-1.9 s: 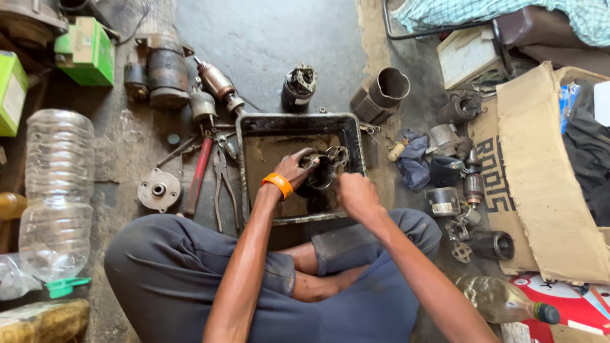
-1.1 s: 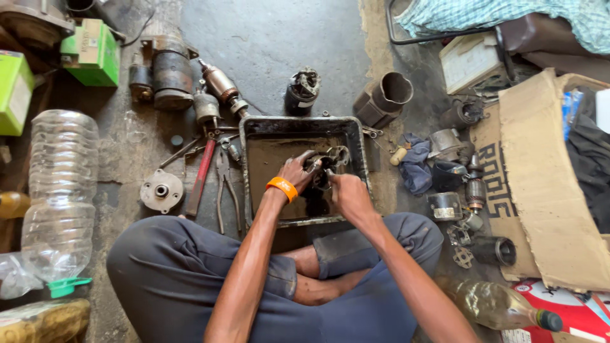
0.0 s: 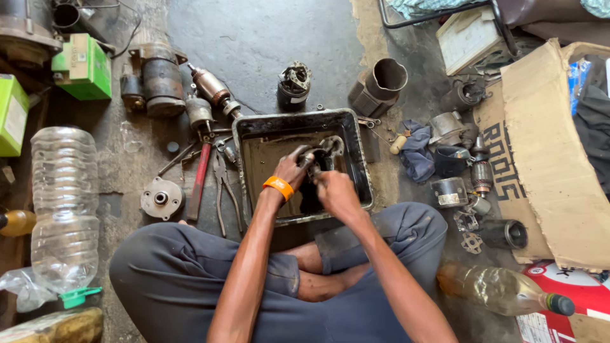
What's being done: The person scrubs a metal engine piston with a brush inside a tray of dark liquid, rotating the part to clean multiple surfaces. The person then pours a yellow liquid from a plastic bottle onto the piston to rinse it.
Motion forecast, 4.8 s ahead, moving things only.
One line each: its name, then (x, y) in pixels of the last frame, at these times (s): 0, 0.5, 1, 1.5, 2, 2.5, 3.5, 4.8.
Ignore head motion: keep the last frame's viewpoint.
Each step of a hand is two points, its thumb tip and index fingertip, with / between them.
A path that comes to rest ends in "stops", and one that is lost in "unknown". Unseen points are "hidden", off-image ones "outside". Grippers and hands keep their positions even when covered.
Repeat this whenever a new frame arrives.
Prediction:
metal engine part (piston-like housing): (322, 157) (325, 166) (331, 170) (329, 171) (326, 173) (329, 174) (322, 139) (309, 172)
small scrubbing brush: (316, 175) (333, 173) (342, 175) (335, 191) (336, 183) (344, 188) (350, 189) (316, 170)
left hand: (315, 159)/(310, 150) (315, 163)/(312, 154) (320, 171)/(322, 158) (320, 168)/(315, 153) (321, 168)/(317, 155) (324, 168)/(316, 155) (318, 174)/(322, 136) (311, 163)/(297, 151)
right hand: (327, 184)/(323, 179) (336, 183)/(332, 182) (348, 186)/(344, 186) (335, 199)/(329, 194) (339, 187)/(338, 187) (344, 191)/(342, 189) (359, 199)/(353, 189) (325, 183)/(318, 182)

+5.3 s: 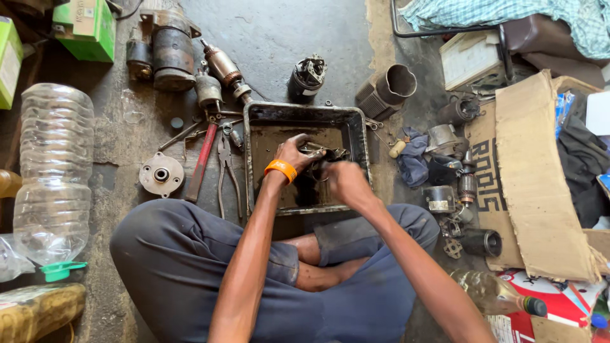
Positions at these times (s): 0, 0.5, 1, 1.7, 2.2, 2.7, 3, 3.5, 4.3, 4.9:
metal engine part (piston-like housing): (320, 158) (320, 160) (324, 159) (325, 163) (325, 163) (326, 160) (328, 167) (326, 163) (320, 160) (349, 140)
small scrubbing brush: (324, 167) (326, 170) (335, 169) (339, 175) (341, 175) (338, 166) (333, 187) (330, 185) (365, 179) (360, 167)
left hand: (326, 154)/(312, 139) (327, 153)/(313, 139) (326, 155)/(311, 138) (326, 154)/(310, 137) (326, 152)/(313, 142) (325, 155)/(315, 143) (325, 158)/(312, 139) (324, 157)/(314, 143) (320, 170)/(302, 140) (335, 174)/(349, 125)
right hand: (331, 177)/(330, 178) (331, 178)/(328, 175) (338, 181)/(338, 180) (340, 179)/(336, 174) (341, 175)/(337, 169) (339, 176)/(337, 174) (336, 185)/(335, 186) (333, 184)/(329, 179) (367, 178)/(363, 164) (362, 175)/(358, 164)

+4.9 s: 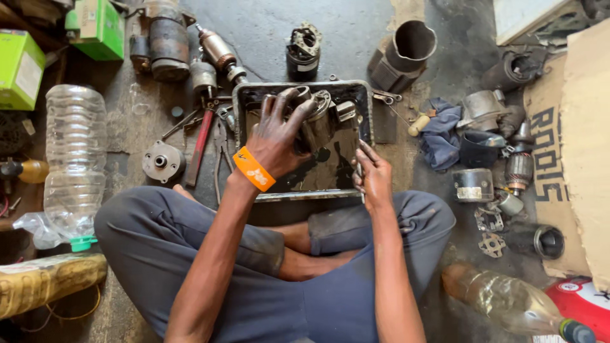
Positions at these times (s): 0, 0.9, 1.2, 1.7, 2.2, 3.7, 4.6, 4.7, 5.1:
metal engine part (piston-like housing): (319, 116) (301, 141) (300, 138) (299, 141) (293, 139) (292, 139) (295, 141) (292, 140) (290, 139)
small scrubbing brush: (359, 145) (353, 146) (337, 152) (333, 144) (316, 138) (306, 147) (311, 144) (307, 142) (320, 146)
left hand: (310, 155)/(313, 98) (292, 135)/(277, 122) (290, 131)/(274, 116) (291, 142)/(270, 116) (294, 149)/(284, 117) (291, 148)/(280, 119) (297, 151)/(281, 118) (296, 151)/(281, 119) (292, 145)/(278, 115)
right hand: (360, 154)/(359, 142) (350, 159)/(356, 149) (341, 166)/(342, 156) (342, 156)/(342, 150) (317, 148)/(315, 142) (312, 155)/(311, 145) (318, 151)/(320, 151) (319, 153)/(322, 152) (331, 163)/(328, 154)

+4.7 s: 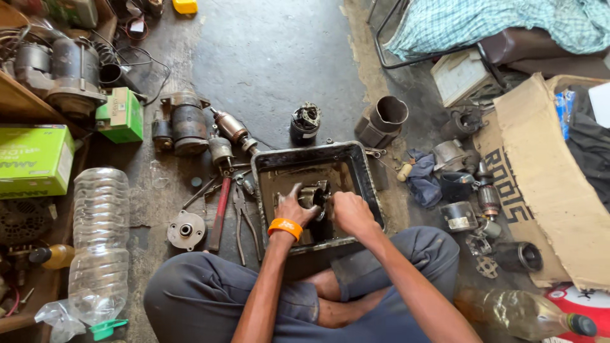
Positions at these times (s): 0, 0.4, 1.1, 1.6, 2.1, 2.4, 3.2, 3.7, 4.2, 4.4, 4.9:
small scrubbing brush: (330, 197) (344, 198) (334, 194) (341, 192) (338, 191) (337, 193) (351, 217) (333, 198) (326, 223) (331, 222) (327, 218)
left hand: (320, 207)/(301, 181) (315, 202)/(297, 178) (300, 186)/(287, 178) (298, 184)/(285, 183) (307, 190)/(293, 184) (307, 189)/(292, 183) (307, 189)/(295, 176) (311, 197)/(304, 181) (322, 205)/(319, 187) (322, 206)/(317, 187) (323, 204)/(314, 185)
right hand: (342, 205)/(344, 204) (357, 211)/(351, 204) (342, 207)/(339, 201) (349, 207)/(345, 204) (344, 204)/(340, 202) (343, 206)/(340, 202) (359, 223)/(354, 215) (345, 212)/(341, 208) (332, 221)/(327, 217) (335, 221)/(329, 219) (331, 224)/(325, 221)

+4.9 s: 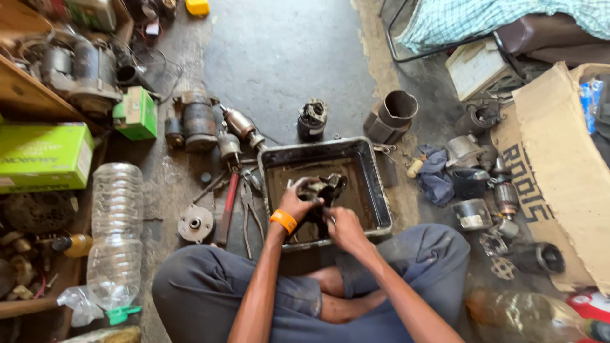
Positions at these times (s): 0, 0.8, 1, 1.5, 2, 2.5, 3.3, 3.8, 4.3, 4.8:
metal engine part (piston-like housing): (322, 191) (322, 195) (318, 195) (324, 196) (322, 193) (318, 191) (322, 183) (312, 187) stops
small scrubbing brush: (327, 213) (362, 180) (359, 192) (362, 198) (341, 206) (338, 205) (351, 193) (362, 191) (355, 193) (334, 198)
left hand: (323, 199)/(315, 179) (330, 204)/(306, 180) (324, 197)/(297, 180) (330, 214)/(303, 177) (320, 207)/(305, 181) (315, 202)/(297, 180) (319, 196)/(303, 173) (302, 182)/(286, 174) (293, 188)/(284, 182) (314, 197)/(303, 172)
right hand: (330, 219)/(325, 215) (369, 194)/(363, 184) (367, 200)/(362, 192) (371, 205)/(367, 198) (347, 208)/(343, 205) (345, 209)/(342, 207) (352, 202)/(351, 200) (366, 201)/(364, 195) (361, 204)/(359, 200) (342, 209)/(340, 207)

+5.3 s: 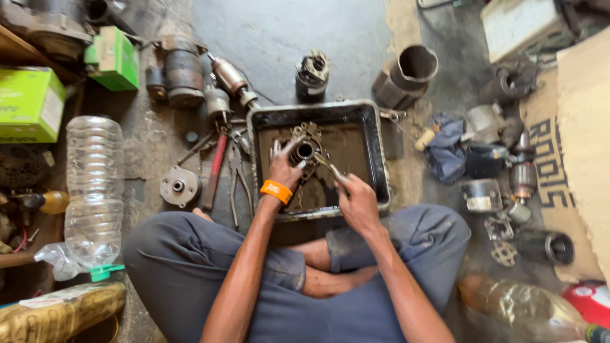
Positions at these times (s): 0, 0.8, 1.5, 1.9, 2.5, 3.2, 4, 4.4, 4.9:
metal engine part (piston-like housing): (305, 148) (299, 143) (314, 159) (310, 153) (311, 150) (318, 152) (328, 164) (325, 155) (324, 154)
small scrubbing brush: (332, 169) (340, 172) (354, 183) (348, 182) (343, 180) (315, 175) (331, 190) (344, 168) (343, 187)
left hand: (306, 162)/(301, 137) (314, 162)/(280, 121) (299, 151)/(289, 137) (306, 152)/(288, 128) (299, 139)/(291, 137) (318, 149)/(311, 135) (323, 151)/(315, 138) (324, 152)/(316, 139) (325, 152)/(310, 135)
right hand: (340, 184)/(338, 181) (351, 183)/(348, 173) (359, 190)/(356, 180) (361, 196)/(358, 181) (353, 192)/(352, 183) (328, 181)/(326, 179) (333, 190)/(335, 187) (340, 188)/(339, 185) (346, 199)/(349, 181)

